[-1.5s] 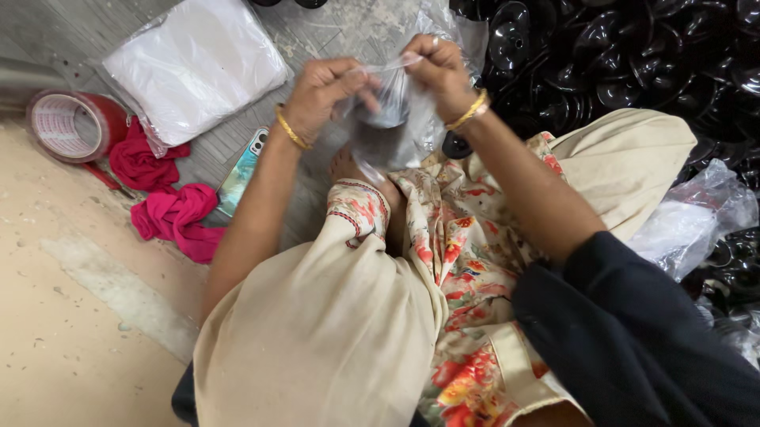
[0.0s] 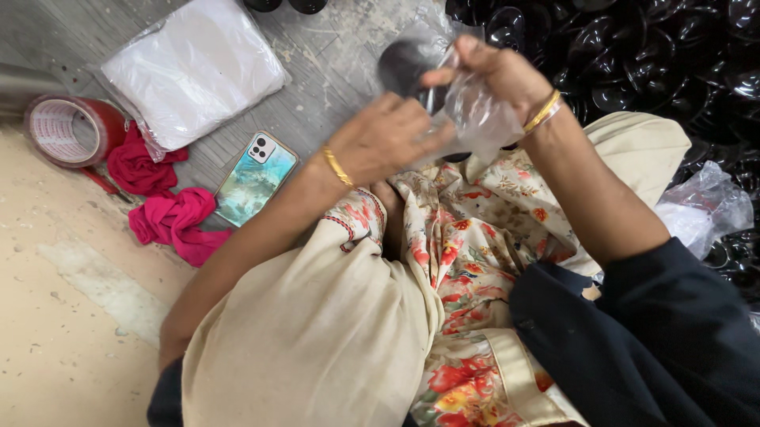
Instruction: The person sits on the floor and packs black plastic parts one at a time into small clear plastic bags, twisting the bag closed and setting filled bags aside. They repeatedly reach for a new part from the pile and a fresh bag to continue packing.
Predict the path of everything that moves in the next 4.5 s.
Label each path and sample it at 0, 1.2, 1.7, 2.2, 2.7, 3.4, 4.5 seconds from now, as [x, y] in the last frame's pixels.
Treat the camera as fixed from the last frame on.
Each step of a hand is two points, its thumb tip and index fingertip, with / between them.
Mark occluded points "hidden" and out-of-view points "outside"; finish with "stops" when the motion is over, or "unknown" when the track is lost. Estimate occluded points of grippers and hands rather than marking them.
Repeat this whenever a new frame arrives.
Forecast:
stack of black plastic discs: [410, 66] [438, 34] [415, 116] [407, 101] [403, 48] [378, 106] [384, 65]
small clear plastic bag: [445, 89] [456, 40] [417, 114] [407, 101] [406, 54] [379, 103] [392, 61]
left hand: [418, 138]/[444, 125] [406, 91]/[424, 72] [401, 102]/[410, 86] [380, 100]/[394, 85] [364, 101]/[380, 81] [372, 95]/[377, 69] [379, 79]/[379, 65]
right hand: [468, 52]/[467, 64] [439, 93]/[439, 88] [427, 90]/[419, 58] [413, 95]/[405, 86] [431, 61]/[438, 60] [389, 90]/[390, 93] [403, 69]/[418, 48]

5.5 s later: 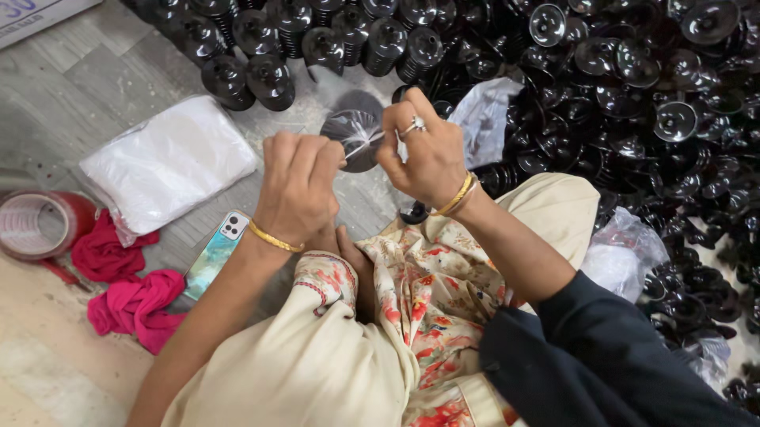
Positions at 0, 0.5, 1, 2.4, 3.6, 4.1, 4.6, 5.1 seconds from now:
stack of black plastic discs: [271, 83] [271, 83] [279, 84] hidden [331, 175] [349, 182] [342, 157] [380, 210]
small clear plastic bag: [484, 119] [427, 168] [413, 158] [388, 204] [331, 173] [348, 182] [347, 156] [379, 208]
left hand: [325, 174]/[332, 159] [340, 225]/[331, 215] [286, 101]/[282, 64] [378, 162]/[358, 158] [307, 151]/[313, 157] [327, 171]/[326, 167] [317, 152]/[318, 146] [378, 197]/[382, 194]
right hand: [389, 138]/[393, 130] [426, 129]/[435, 101] [415, 117]/[431, 107] [393, 130]/[392, 147] [344, 149]/[350, 151] [364, 148]/[369, 151] [386, 139]/[378, 133] [382, 146]/[383, 155]

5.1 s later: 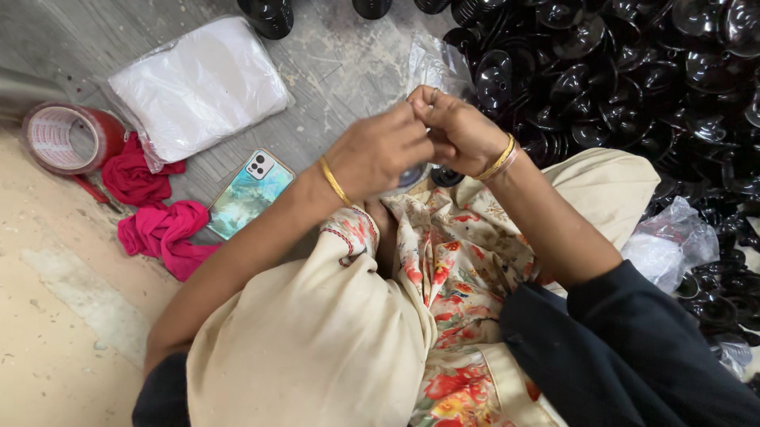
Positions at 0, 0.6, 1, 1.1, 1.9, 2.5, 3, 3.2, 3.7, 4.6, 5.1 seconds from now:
stack of black plastic discs: [410, 168] [365, 81] [412, 135] [416, 131] [413, 119] [414, 83] [409, 108] [412, 136] [420, 103] [406, 130] [411, 143]
small clear plastic bag: [410, 166] [370, 83] [412, 132] [418, 129] [414, 118] [419, 86] [409, 108] [412, 133] [420, 100] [407, 125] [411, 138]
left hand: [409, 154]/[415, 152] [390, 115]/[392, 110] [394, 114]/[409, 108] [394, 118]/[408, 113] [407, 127]/[417, 117] [393, 130]/[405, 114] [410, 121]/[413, 116] [411, 127]/[416, 119] [403, 133]/[416, 116] [402, 146]/[409, 132] [402, 158]/[410, 146]
right hand: [422, 98]/[421, 108] [420, 109]/[422, 122] [417, 121]/[422, 127] [422, 111]/[420, 121] [428, 131]/[422, 83] [449, 87]/[454, 91] [423, 125]/[427, 123] [426, 126]/[432, 110] [440, 127]/[454, 95] [431, 131]/[426, 119] [432, 140]/[428, 134]

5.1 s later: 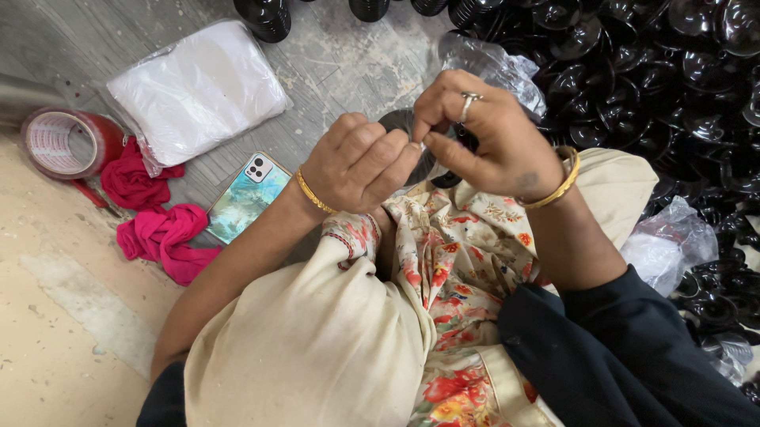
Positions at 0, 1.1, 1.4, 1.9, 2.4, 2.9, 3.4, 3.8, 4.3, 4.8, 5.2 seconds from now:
stack of black plastic discs: [264, 17] [264, 17] [264, 17] [264, 17] [264, 17] [269, 15] [352, 103] [353, 109] [353, 109] [353, 109] [385, 145]
small clear plastic bag: [493, 69] [473, 38] [399, 73] [388, 103] [367, 78] [434, 155] [462, 158] [418, 198] [373, 144] [356, 130] [383, 137]
left hand: [400, 160]/[408, 148] [353, 135]/[346, 131] [389, 82]/[389, 68] [371, 80]/[379, 81] [344, 110]/[341, 80] [268, 18]/outside [371, 120]/[361, 85] [399, 141]/[398, 146] [338, 103]/[337, 102] [326, 101]/[328, 91] [361, 116]/[371, 128]
right hand: [430, 142]/[426, 136] [494, 49]/[501, 38] [395, 148]/[382, 140] [575, 362]/[587, 303] [470, 123]/[461, 105] [507, 79]/[509, 78] [457, 92]/[447, 104] [415, 120]/[401, 133] [394, 100]/[403, 107] [369, 90]/[372, 83] [393, 83]/[392, 93]

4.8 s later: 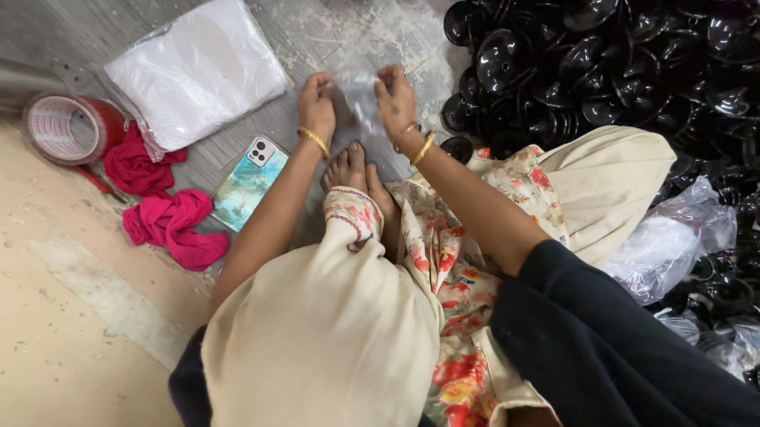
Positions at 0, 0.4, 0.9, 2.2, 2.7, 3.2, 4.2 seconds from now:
stack of black plastic discs: [348, 104] [387, 124] [389, 140] [371, 66] [382, 106] [409, 122] [436, 66]
small clear plastic bag: [360, 113] [387, 119] [387, 132] [388, 74] [398, 105] [419, 120] [460, 58]
left hand: [329, 83]/[331, 72] [364, 97]/[375, 109] [385, 100]/[385, 112] [355, 97]/[363, 80] [434, 167]/[444, 161] [427, 112]/[426, 99] [418, 107]/[431, 90]
right hand: [373, 70]/[376, 63] [397, 61]/[397, 72] [386, 51]/[388, 57] [445, 84]/[457, 87] [454, 77]/[450, 86] [436, 103]/[436, 115] [447, 102]/[452, 103]

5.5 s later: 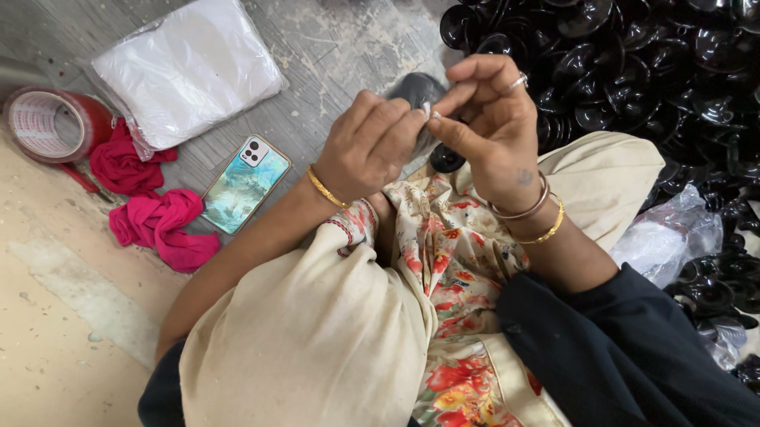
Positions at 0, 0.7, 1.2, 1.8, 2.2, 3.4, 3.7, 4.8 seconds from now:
stack of black plastic discs: [416, 101] [421, 122] [416, 98] [416, 153] [423, 103] [393, 107] [413, 116] hidden
small clear plastic bag: [418, 104] [421, 122] [418, 100] [417, 149] [425, 103] [389, 105] [416, 115] hidden
left hand: [410, 123]/[417, 107] [412, 122]/[413, 107] [424, 164]/[429, 156] [408, 117]/[418, 112] [416, 116]/[423, 102] [403, 147]/[416, 131] [389, 127]/[400, 113] [340, 5]/outside
right hand: [431, 120]/[457, 70] [437, 114]/[444, 114] [438, 93]/[440, 98] [441, 100]/[448, 92] [438, 107]/[464, 101] [431, 134]/[429, 128] [456, 97]/[458, 92] [514, 140]/[519, 137]

